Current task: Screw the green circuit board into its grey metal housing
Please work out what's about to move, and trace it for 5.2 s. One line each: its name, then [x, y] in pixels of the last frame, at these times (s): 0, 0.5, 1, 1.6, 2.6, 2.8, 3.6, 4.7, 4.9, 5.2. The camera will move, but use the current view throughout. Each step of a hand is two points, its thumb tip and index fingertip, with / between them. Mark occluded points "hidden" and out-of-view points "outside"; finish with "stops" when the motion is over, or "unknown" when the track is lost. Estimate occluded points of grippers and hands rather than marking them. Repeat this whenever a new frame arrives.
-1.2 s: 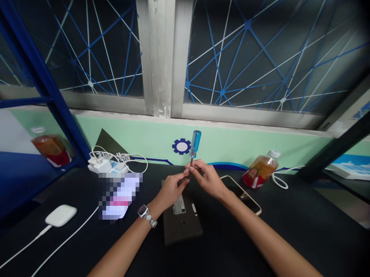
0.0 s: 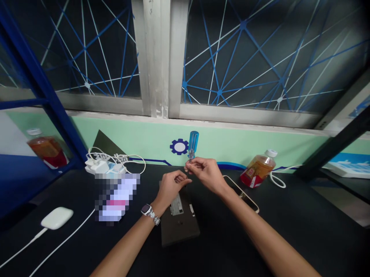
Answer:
right hand: [188, 166]/[188, 169] [186, 167]/[188, 167] [187, 168]/[182, 169] [187, 168]/[189, 172] [188, 157]/[190, 162] [186, 160]/[190, 159] [187, 165]/[189, 165] [186, 170]/[187, 172] [187, 169]/[186, 172] [185, 170]/[187, 169]

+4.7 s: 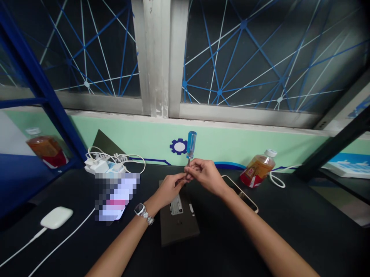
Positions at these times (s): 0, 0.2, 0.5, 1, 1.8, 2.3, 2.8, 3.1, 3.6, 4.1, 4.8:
right hand: [185, 170]/[187, 172] [187, 169]/[185, 172] [185, 170]/[186, 168] [186, 169]/[182, 170] [186, 169]/[181, 169] [187, 169]/[184, 171] [189, 165]/[184, 165] [188, 167]/[183, 168] [186, 169]/[186, 173] stops

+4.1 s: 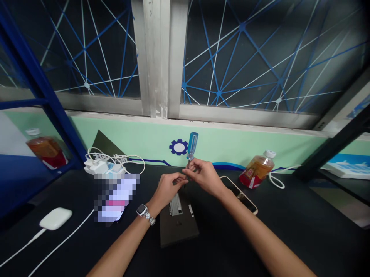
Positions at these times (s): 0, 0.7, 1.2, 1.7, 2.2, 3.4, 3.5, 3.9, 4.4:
left hand: [188, 181]/[188, 182] [186, 182]/[189, 179] [180, 187]/[185, 188] [181, 185]/[186, 188] [181, 185]/[186, 188] [187, 179]/[191, 179] [188, 180]/[188, 180] [187, 180]/[191, 174] [189, 181]/[188, 179]

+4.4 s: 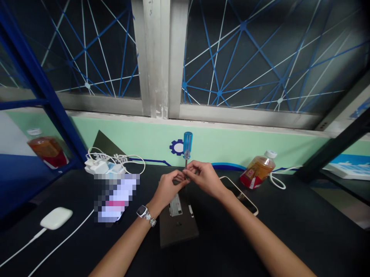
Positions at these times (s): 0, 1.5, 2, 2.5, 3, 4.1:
blue-handled screwdriver: [187, 155] [225, 185] [226, 183] [216, 189] [214, 203] [214, 209]
left hand: [189, 182]/[188, 179] [184, 199]/[184, 198] [141, 194]/[146, 196] [169, 198]/[169, 180] [167, 192]/[166, 194] [175, 195]/[178, 194]
right hand: [185, 171]/[186, 174] [209, 189]/[216, 188] [212, 187]/[218, 186] [211, 185]/[210, 192] [212, 202]/[216, 206] [207, 199]/[204, 185]

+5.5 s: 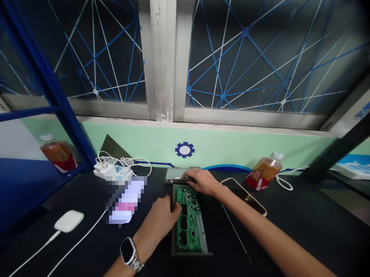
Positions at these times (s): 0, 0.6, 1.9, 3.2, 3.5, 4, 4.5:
blue-handled screwdriver: [225, 212] [224, 206] [204, 164] [200, 165] [198, 165] stops
right hand: [189, 182]/[185, 178] [215, 198]/[222, 198] [198, 164]/[201, 165] [192, 164]/[203, 168] [191, 164]/[201, 169] [192, 166]/[192, 168] [191, 163]/[202, 166]

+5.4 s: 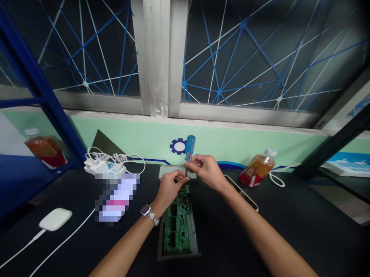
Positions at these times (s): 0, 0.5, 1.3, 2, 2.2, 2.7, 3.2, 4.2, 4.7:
right hand: [186, 165]/[188, 168] [186, 166]/[186, 167] [185, 171]/[185, 170] [184, 171]/[181, 171] [182, 170]/[185, 172] [184, 171]/[183, 171] [184, 170]/[184, 171] [186, 169]/[182, 167] [185, 169]/[185, 173]

